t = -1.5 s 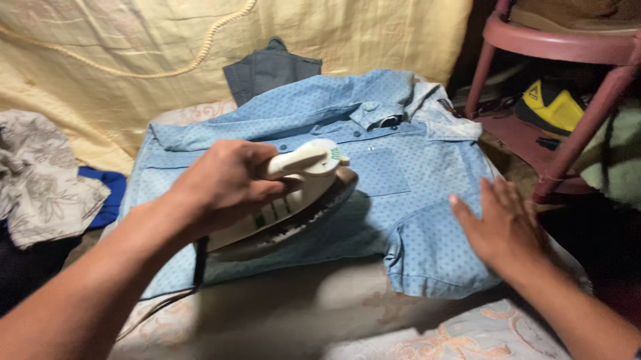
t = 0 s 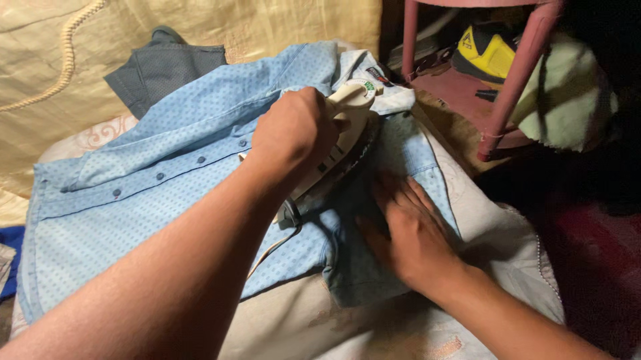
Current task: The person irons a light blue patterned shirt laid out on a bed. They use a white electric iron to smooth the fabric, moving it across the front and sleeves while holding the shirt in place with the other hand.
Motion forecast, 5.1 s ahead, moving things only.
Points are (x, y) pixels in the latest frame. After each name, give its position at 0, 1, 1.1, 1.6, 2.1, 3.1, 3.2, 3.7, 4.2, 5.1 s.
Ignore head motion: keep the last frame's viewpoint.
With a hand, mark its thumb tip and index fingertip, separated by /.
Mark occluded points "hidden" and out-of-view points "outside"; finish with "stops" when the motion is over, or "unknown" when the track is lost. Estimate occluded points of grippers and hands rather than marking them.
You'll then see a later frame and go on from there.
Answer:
white electric iron: (330, 155) (319, 186) (321, 178) (322, 183) (305, 194) (355, 142) (352, 152) (332, 194) (371, 150) (302, 206)
left hand: (346, 120)/(316, 119) (338, 166)/(315, 164) (345, 156)/(319, 155) (339, 165)/(314, 163) (307, 174)/(310, 154) (351, 111)/(344, 88) (347, 125)/(335, 117) (332, 175)/(329, 160) (373, 119)/(362, 107) (308, 165)/(301, 153)
right hand: (361, 221)/(374, 177) (382, 232)/(395, 170) (384, 233)/(395, 172) (391, 227)/(407, 180) (386, 225)/(405, 178) (384, 224)/(407, 173) (386, 225)/(407, 174) (396, 234)/(418, 175) (391, 234)/(412, 184) (387, 205)/(403, 170)

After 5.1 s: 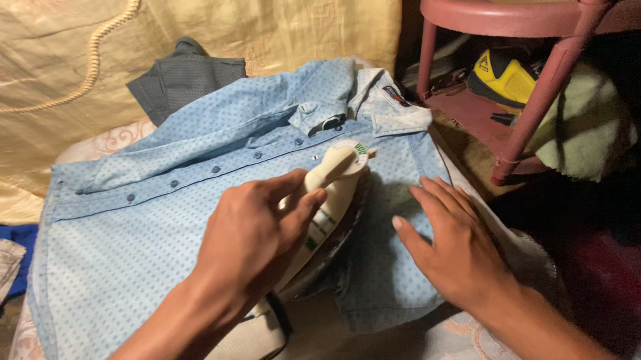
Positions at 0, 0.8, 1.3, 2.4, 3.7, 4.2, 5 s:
white electric iron: (319, 225) (342, 160) (323, 191) (334, 183) (323, 164) (279, 224) (296, 202)
left hand: (328, 185)/(320, 171) (341, 128)/(329, 125) (330, 149)/(317, 138) (340, 144)/(325, 134) (318, 132)/(308, 138) (272, 196)/(271, 192) (292, 168)/(284, 160)
right hand: (401, 225)/(418, 190) (374, 211)/(388, 175) (375, 213)/(389, 179) (379, 212)/(387, 177) (375, 211)/(383, 176) stops

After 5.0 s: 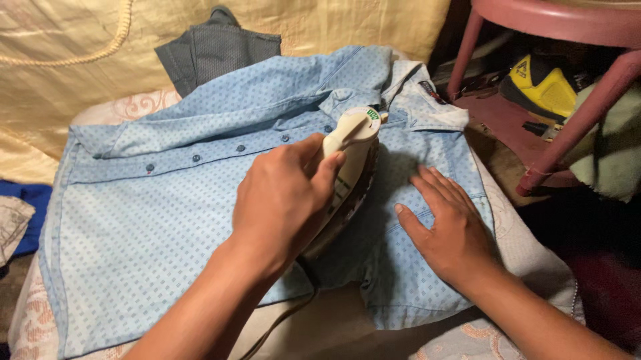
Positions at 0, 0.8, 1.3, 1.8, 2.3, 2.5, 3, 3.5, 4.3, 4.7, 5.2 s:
white electric iron: (335, 190) (294, 247) (297, 216) (298, 182) (288, 231) (286, 226) (290, 191) (280, 244) (286, 215) (287, 223) (275, 275)
left hand: (338, 155)/(326, 146) (286, 220)/(281, 211) (295, 180)/(281, 139) (301, 138)/(286, 104) (287, 196)/(271, 152) (285, 191)/(271, 149) (289, 145)/(278, 110) (275, 206)/(260, 159) (287, 172)/(284, 126) (291, 179)/(273, 135) (266, 237)/(260, 190)
right hand: (400, 209)/(415, 176) (399, 210)/(415, 177) (365, 219)/(374, 178) stops

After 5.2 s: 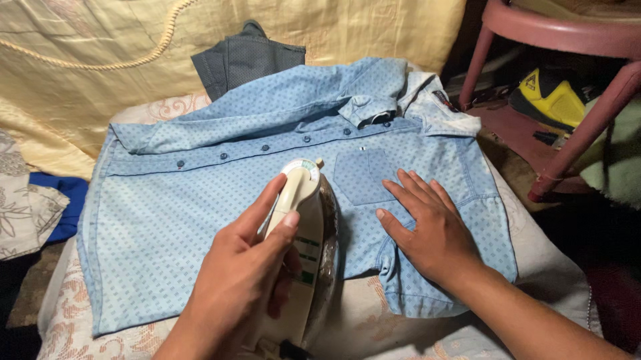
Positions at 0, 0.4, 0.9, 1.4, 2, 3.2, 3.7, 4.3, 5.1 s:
white electric iron: (301, 258) (306, 209) (309, 190) (281, 243) (277, 182) (269, 215) (256, 202) (230, 208) (224, 219)
left hand: (295, 221)/(286, 183) (305, 164)/(299, 133) (308, 143)/(300, 114) (277, 188)/(269, 159) (270, 125)/(271, 104) (263, 161)/(258, 135) (256, 151)/(255, 124) (216, 157)/(208, 130) (212, 165)/(204, 143)

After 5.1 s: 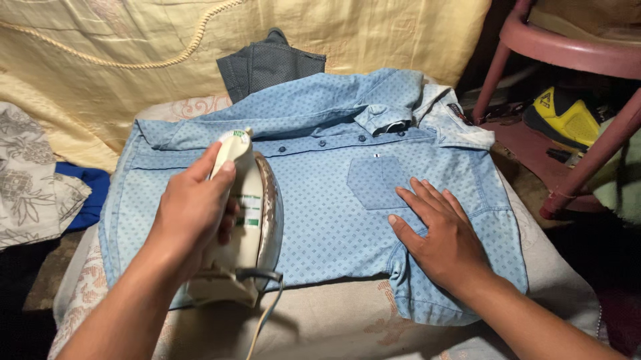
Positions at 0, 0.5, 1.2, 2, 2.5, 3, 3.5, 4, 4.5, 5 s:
white electric iron: (241, 215) (237, 230) (246, 189) (231, 210) (229, 208) (208, 214) (204, 189) (194, 236) (194, 212) (191, 205)
left hand: (234, 162)/(226, 142) (233, 176)/(223, 153) (238, 139)/(240, 118) (226, 155)/(223, 136) (223, 153)/(219, 133) (195, 162)/(192, 141) (191, 141)/(189, 120) (182, 184)/(177, 163) (181, 165)/(177, 141) (178, 159)/(171, 137)
right hand: (391, 221)/(400, 191) (353, 226)/(359, 193) stops

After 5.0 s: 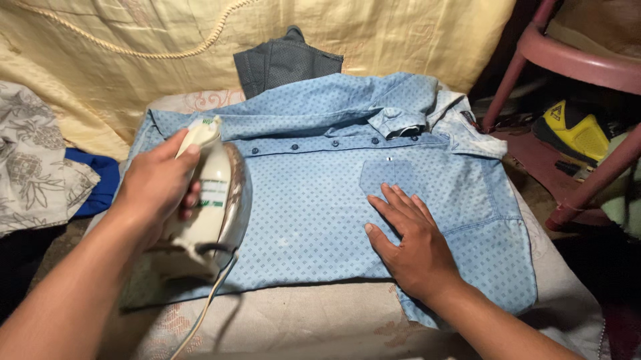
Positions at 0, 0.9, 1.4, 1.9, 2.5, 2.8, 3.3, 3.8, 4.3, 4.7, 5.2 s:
white electric iron: (206, 198) (172, 186) (163, 203) (151, 212) (150, 189) (131, 209) (131, 196) (110, 235) (84, 261) (74, 246) (25, 270)
left hand: (197, 152)/(190, 130) (164, 138)/(155, 118) (153, 159)/(146, 135) (140, 166)/(146, 144) (142, 146)/(130, 121) (118, 162)/(96, 139) (120, 151)/(99, 129) (93, 187)/(77, 159) (75, 211)/(51, 183) (56, 188)/(40, 157) (3, 215)/outside
right hand: (369, 229)/(372, 200) (367, 227)/(370, 199) (367, 228)/(371, 199) (366, 227)/(369, 199) (367, 229)/(369, 200) (365, 228)/(368, 199) (365, 228)/(368, 199) (367, 230)/(370, 202) (365, 247)/(371, 208) (297, 288)/(294, 256) (248, 286)/(252, 264)

